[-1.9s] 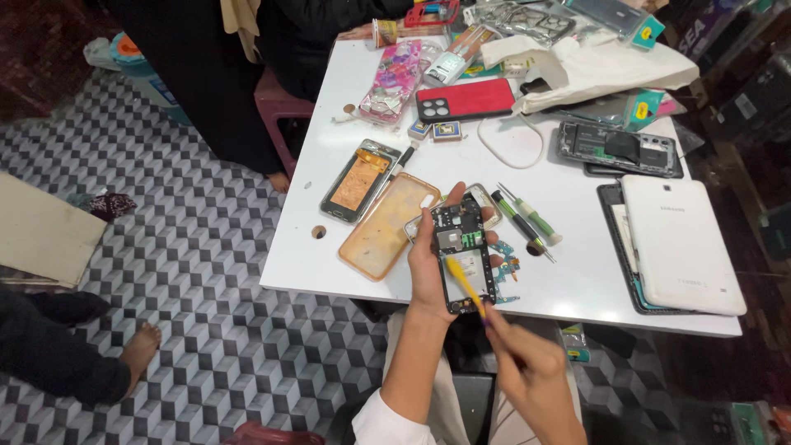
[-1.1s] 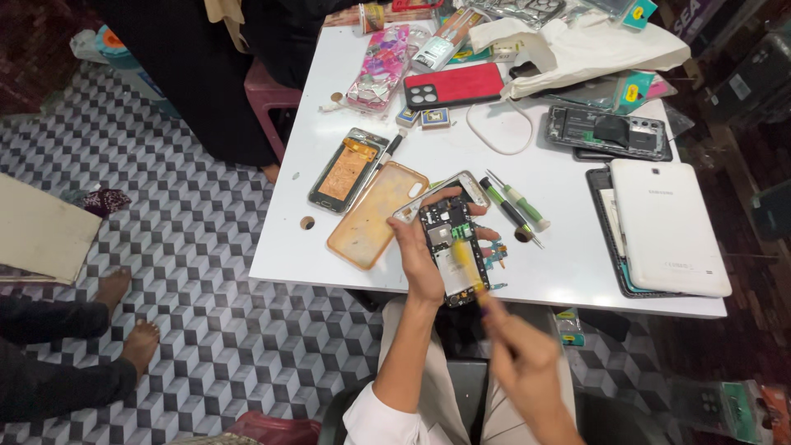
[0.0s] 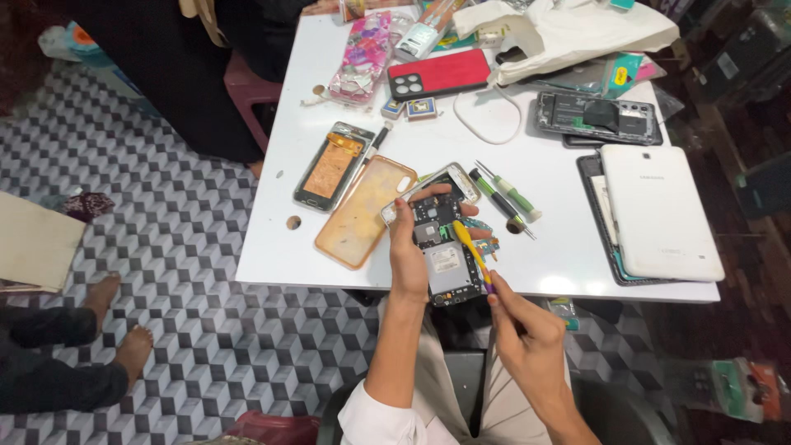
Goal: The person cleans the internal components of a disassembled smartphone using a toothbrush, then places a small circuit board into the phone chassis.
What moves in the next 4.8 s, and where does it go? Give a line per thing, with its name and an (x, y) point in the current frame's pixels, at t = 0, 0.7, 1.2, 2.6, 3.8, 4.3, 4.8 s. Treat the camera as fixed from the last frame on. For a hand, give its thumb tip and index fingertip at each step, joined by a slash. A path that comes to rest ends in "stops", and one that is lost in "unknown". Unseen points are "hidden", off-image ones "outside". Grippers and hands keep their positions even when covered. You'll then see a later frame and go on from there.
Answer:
black phone chassis: (446, 248) (436, 245) (436, 248) (431, 246) (418, 243) stops
yellow and purple toothbrush: (488, 284) (496, 314) (494, 304) (457, 313) (453, 320) (450, 323) (454, 335)
left hand: (394, 202)/(446, 192) (382, 201)/(435, 188) (384, 201)/(439, 189) (384, 201)/(431, 187) (374, 203)/(416, 180) (374, 199)/(413, 184) (363, 202)/(401, 189)
right hand: (495, 305)/(496, 276) (498, 326)/(500, 296) (498, 319)/(498, 290) (464, 329)/(459, 312) (462, 334)/(455, 307) (455, 335)/(451, 309) (463, 350)/(457, 324)

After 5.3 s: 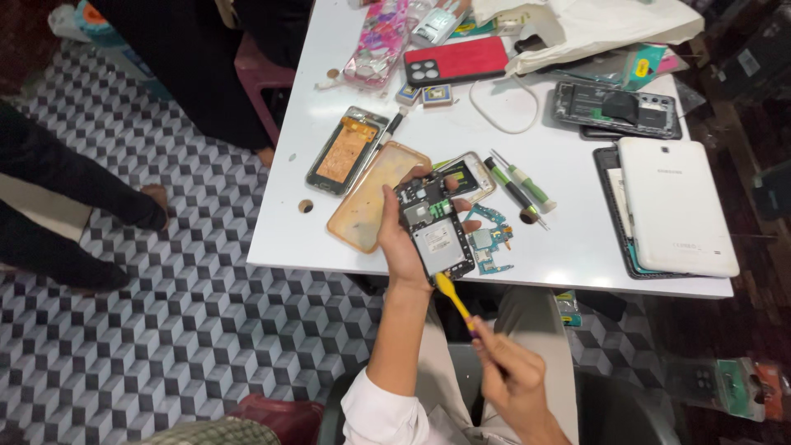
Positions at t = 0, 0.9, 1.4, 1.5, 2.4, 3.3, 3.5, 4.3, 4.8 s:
black phone chassis: (434, 229) (431, 233) (433, 234) (432, 233) (450, 241) (455, 235) (456, 232) (458, 232) (462, 235)
yellow and purple toothbrush: (473, 330) (489, 325) (479, 342) (498, 324) (505, 223) (499, 321) (493, 342) (504, 326) (518, 322)
left hand: (381, 188)/(424, 171) (375, 196)/(415, 176) (375, 198)/(416, 178) (375, 197)/(414, 176) (403, 199)/(452, 190) (403, 190)/(448, 175) (402, 189)/(444, 172) (405, 190)/(451, 176) (414, 186)/(462, 176)
right hand: (485, 341)/(480, 314) (498, 342)/(495, 315) (488, 350)/(486, 326) (504, 337)/(504, 315) (464, 256)/(487, 235) (506, 339)/(500, 302) (495, 352)/(486, 319) (507, 339)/(503, 306) (515, 335)/(516, 296)

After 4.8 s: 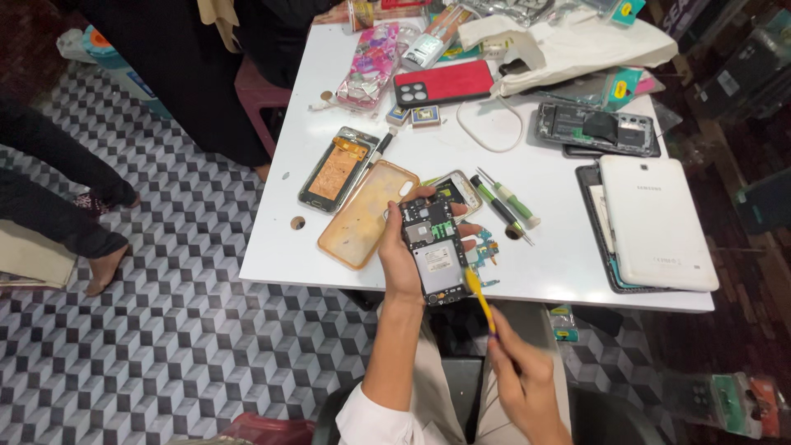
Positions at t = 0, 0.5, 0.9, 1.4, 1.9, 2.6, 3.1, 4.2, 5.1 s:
black phone chassis: (435, 248) (421, 251) (381, 274) (400, 279) (417, 238) (417, 243) (417, 241) (433, 246) (437, 241)
yellow and purple toothbrush: (493, 331) (556, 200) (542, 200) (556, 197) (480, 244) (436, 240) (438, 240) (452, 330) (447, 313)
left hand: (387, 202)/(433, 192) (368, 218)/(403, 193) (383, 235)/(393, 264) (360, 229)/(423, 224) (374, 200)/(420, 172) (377, 205)/(420, 181) (375, 208)/(416, 181) (397, 219)/(435, 187) (407, 221)/(442, 195)
right hand: (492, 344)/(491, 306) (557, 217)/(561, 197) (483, 259)/(482, 241) (559, 228)/(564, 205) (500, 272)/(491, 247) (444, 273)/(438, 239) (444, 280)/(439, 252) (434, 276)/(467, 276) (418, 271)/(439, 261)

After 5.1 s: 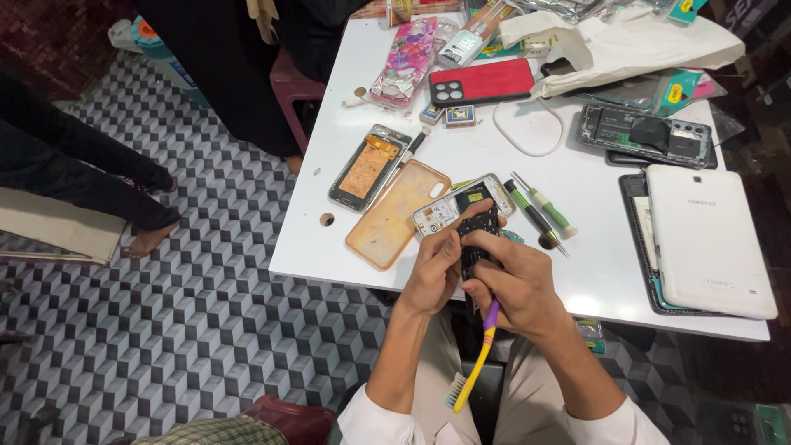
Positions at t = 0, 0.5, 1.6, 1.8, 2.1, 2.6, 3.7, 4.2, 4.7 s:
black phone chassis: (480, 253) (455, 256) (449, 252) (450, 255) (455, 260) (455, 260) (452, 256) stops
yellow and purple toothbrush: (488, 333) (502, 249) (457, 303) (468, 292) (493, 282) (502, 269) (494, 290) (498, 308) (505, 317)
left hand: (451, 232)/(487, 205) (411, 215)/(456, 197) (404, 217)/(454, 189) (408, 219)/(459, 199) (412, 224)/(461, 202) (411, 221)/(466, 202) (410, 219)/(459, 195) (406, 219)/(453, 192) (395, 221)/(443, 192)
right hand: (459, 284)/(482, 275) (517, 282)/(511, 241) (482, 332)/(464, 286) (494, 323)/(482, 278) (506, 316)/(493, 287) (519, 322)/(504, 274) (503, 337)/(488, 310) (506, 348)/(490, 316) (514, 361)/(500, 321)

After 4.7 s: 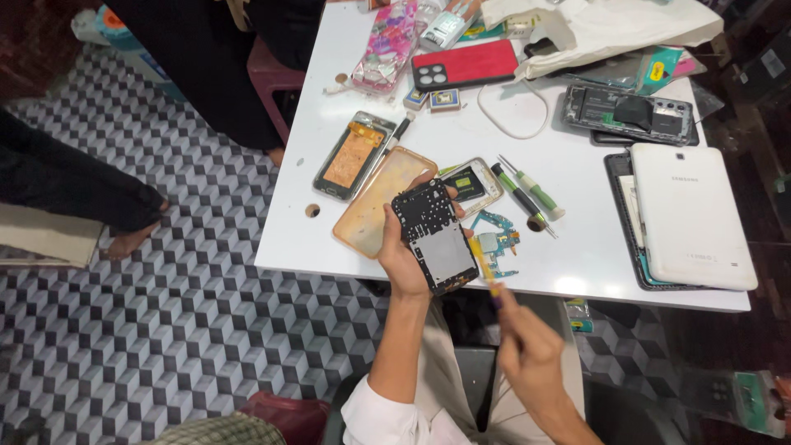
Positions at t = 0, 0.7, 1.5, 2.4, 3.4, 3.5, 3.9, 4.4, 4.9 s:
black phone chassis: (435, 236) (430, 234) (421, 243) (393, 247) (400, 245) (402, 246) (421, 243) (455, 201) (453, 70)
yellow and purple toothbrush: (496, 297) (474, 345) (592, 214) (578, 194) stops
left hand: (382, 205)/(430, 174) (376, 211)/(418, 174) (365, 235)/(395, 185) (334, 233)/(367, 193) (342, 229)/(375, 194) (343, 231)/(376, 190) (362, 225)/(395, 184) (398, 185)/(429, 146) (382, 48)/(430, 18)
right hand: (506, 340)/(491, 301) (502, 357)/(485, 322) (600, 249)/(610, 231) outside (441, 303)/(441, 285) (470, 339)/(459, 315) (536, 341)/(531, 325) (595, 280)/(590, 272) (522, 220)/(525, 202)

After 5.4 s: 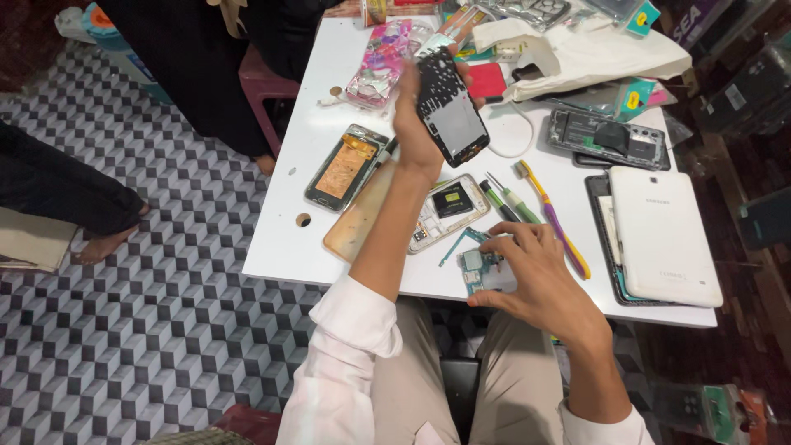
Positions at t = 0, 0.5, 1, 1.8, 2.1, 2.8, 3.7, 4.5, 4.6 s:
black phone chassis: (450, 106) (496, 139) (504, 143) (517, 227) (508, 245) (483, 259) (476, 268) stops
small teal circuit board: (477, 261) (501, 275) (517, 276) (573, 258) (576, 256) (552, 246) (516, 260) (487, 286) (487, 286)
left hand: (404, 58)/(454, 39) (550, 153)/(566, 139) (549, 157)/(543, 154) (478, 170)/(536, 159) (471, 193)/(532, 186) (485, 230)/(481, 208) (440, 217)/(476, 218) (441, 221)/(461, 218) (437, 222)/(461, 218)
right hand: (472, 305)/(483, 252) (495, 290)/(508, 274) (498, 284)/(504, 245) (566, 256)/(592, 237) (588, 254)/(608, 255) (567, 244)/(582, 238) (521, 265)/(522, 238) (496, 306)/(495, 264) (495, 307)/(495, 268)

